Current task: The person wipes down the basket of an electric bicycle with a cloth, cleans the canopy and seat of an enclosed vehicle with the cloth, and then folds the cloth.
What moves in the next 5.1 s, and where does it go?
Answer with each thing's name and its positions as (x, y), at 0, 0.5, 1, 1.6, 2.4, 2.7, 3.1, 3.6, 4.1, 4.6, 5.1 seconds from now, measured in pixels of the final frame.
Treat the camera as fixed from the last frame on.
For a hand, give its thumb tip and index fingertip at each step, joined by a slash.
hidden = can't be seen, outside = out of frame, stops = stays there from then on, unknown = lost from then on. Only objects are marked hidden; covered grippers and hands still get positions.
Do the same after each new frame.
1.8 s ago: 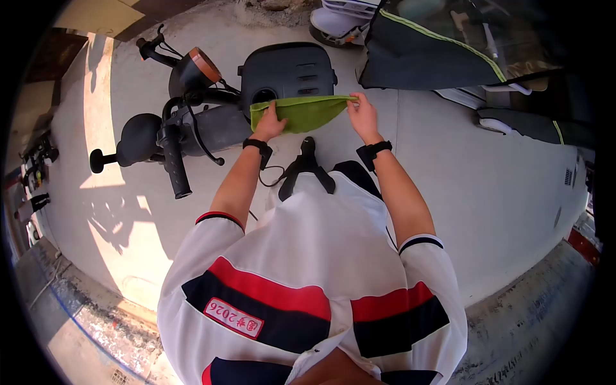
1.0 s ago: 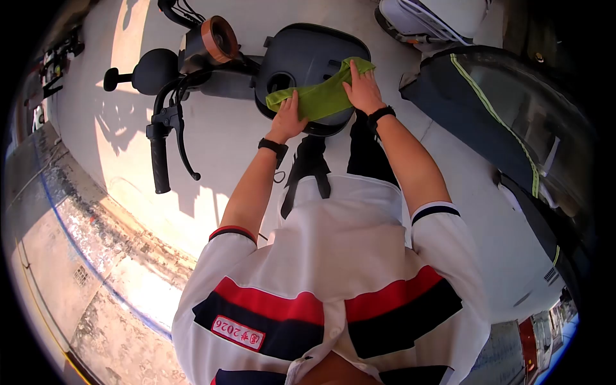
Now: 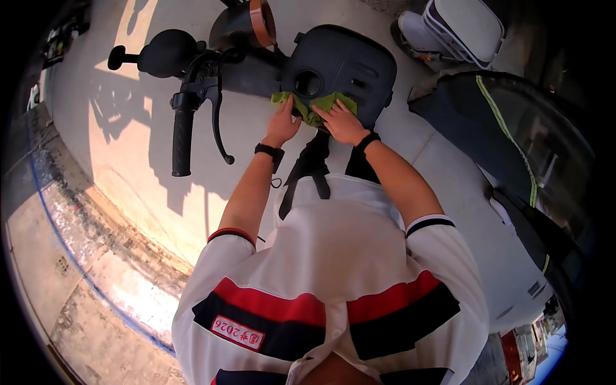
green cloth: (314, 112) (329, 106) (342, 89) (323, 102) (337, 99) (322, 104) (322, 103) (322, 112) (358, 135) (448, 195) (484, 249)
left hand: (300, 120)/(288, 95) (304, 115)/(298, 91) (318, 112)/(312, 92) (318, 119)/(308, 100) (317, 113)/(310, 93) (301, 115)/(291, 96) (296, 111)/(286, 87) (298, 127)/(297, 101) (339, 140)/(345, 115) (426, 163)/(440, 155) (500, 222)/(502, 220)
right hand: (325, 124)/(313, 105) (351, 108)/(360, 85) (367, 82)/(374, 58) (332, 93)/(318, 73) (351, 99)/(358, 68) (333, 110)/(331, 80) (338, 108)/(344, 82) (338, 126)/(330, 105) (381, 155)/(381, 142) (459, 221)/(462, 217) (482, 269)/(485, 267)

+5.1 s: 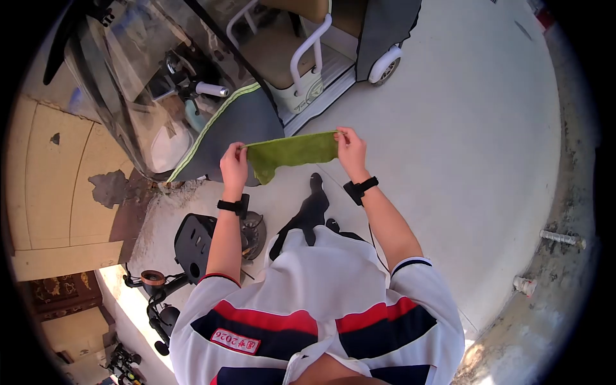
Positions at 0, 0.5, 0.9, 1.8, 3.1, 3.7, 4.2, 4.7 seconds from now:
green cloth: (291, 152) (359, 56) (389, 23) outside outside outside outside outside
left hand: (244, 149)/(242, 146) (319, 47)/(318, 45) (352, 9)/(351, 4) outside outside outside outside outside
right hand: (340, 133)/(338, 128) (408, 62)/(408, 58) (430, 36)/(431, 35) outside outside outside outside outside

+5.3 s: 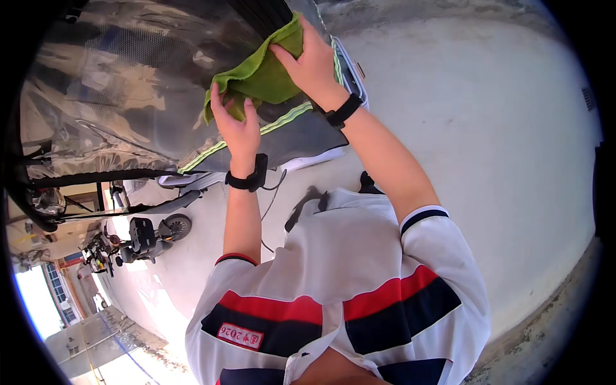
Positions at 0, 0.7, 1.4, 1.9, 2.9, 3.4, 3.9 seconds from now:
green cloth: (260, 77) (300, 111) (295, 94) (290, 65) (276, 45) (283, 45) (264, 22)
left hand: (248, 100)/(215, 82) (286, 121)/(277, 104) (285, 104)/(269, 81) (290, 68)/(263, 49) (279, 49)/(239, 32) (286, 66)/(259, 46) (269, 42)/(227, 30)
right hand: (270, 51)/(298, 13) (319, 102)/(328, 79) (321, 84)/(325, 64) (314, 57)/(314, 47) (303, 50)/(289, 43) (293, 27)/outside outside

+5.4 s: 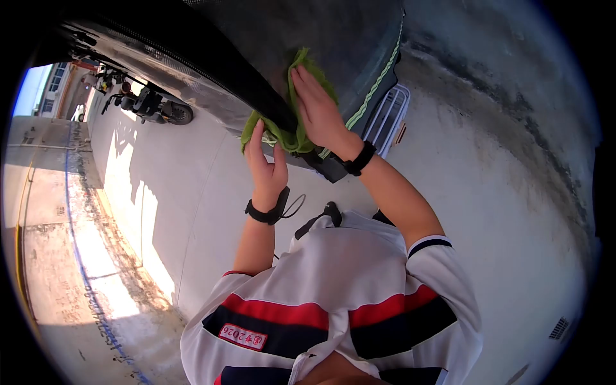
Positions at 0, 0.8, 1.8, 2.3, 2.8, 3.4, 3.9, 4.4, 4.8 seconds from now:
green cloth: (292, 130) (319, 129) (328, 127) (362, 88) (373, 55) (351, 72) (351, 80) (329, 108) (323, 115)
left hand: (278, 144)/(258, 123) (300, 151)/(296, 133) (336, 151)/(330, 126) (367, 114)/(357, 84) (374, 89)/(362, 59) (363, 106)/(350, 86) (360, 107)/(345, 87) (310, 140)/(282, 138) (292, 142)/(268, 148)
right hand: (300, 99)/(295, 70) (345, 99)/(342, 76) (342, 118)/(337, 94) (374, 63)/(375, 42) (377, 28)/(383, 11) (359, 76)/(345, 57) (359, 79)/(345, 60) (335, 104)/(321, 79) (332, 111)/(315, 88)

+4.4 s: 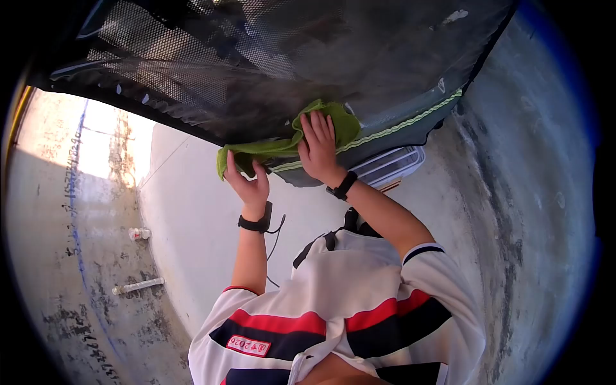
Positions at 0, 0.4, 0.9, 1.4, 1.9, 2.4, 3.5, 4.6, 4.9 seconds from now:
green cloth: (288, 144) (282, 146) (299, 127) (283, 122) (236, 132) (236, 144) (241, 112) (230, 128) (260, 154)
left hand: (255, 161)/(229, 150) (244, 152)/(221, 149) (249, 153)/(231, 150) (238, 146)/(209, 140) (236, 138)/(213, 122) (226, 153)/(212, 144) (210, 148)/(175, 142) (247, 145)/(234, 123) (254, 164)/(248, 156)
right hand: (303, 141)/(302, 114) (296, 145)/(291, 119) (323, 109)/(342, 80) (303, 86)/(317, 50) (222, 122)/(202, 100) (231, 115)/(215, 92) (274, 45)/(297, 7) (225, 138)/(211, 109) (265, 151)/(246, 131)

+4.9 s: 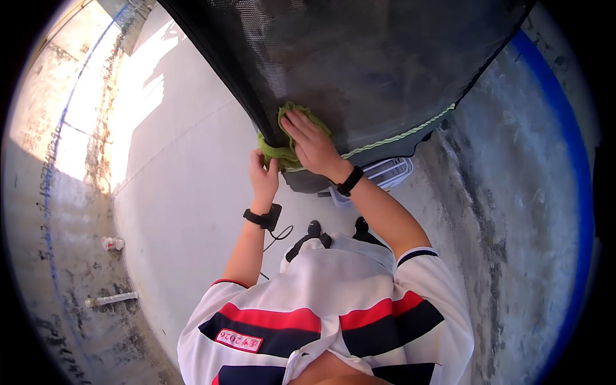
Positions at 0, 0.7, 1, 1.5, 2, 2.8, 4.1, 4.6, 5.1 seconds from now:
green cloth: (287, 146) (375, 131) (393, 134) (334, 135) (325, 132) (406, 97) (385, 129) (418, 118) (434, 110)
left hand: (274, 158)/(268, 150) (342, 138)/(338, 137) (361, 137)/(357, 137) (288, 144)/(286, 145) (288, 141)/(285, 138) (375, 99)/(366, 95) (353, 129)/(354, 125) (412, 122)/(410, 119) (430, 117)/(423, 119)
right hand: (297, 141)/(284, 117) (402, 119)/(409, 96) (418, 122)/(427, 102) (345, 120)/(360, 90) (339, 121)/(343, 89) (428, 84)/(445, 69) (392, 124)/(404, 96) (420, 118)/(430, 91) (439, 101)/(453, 84)

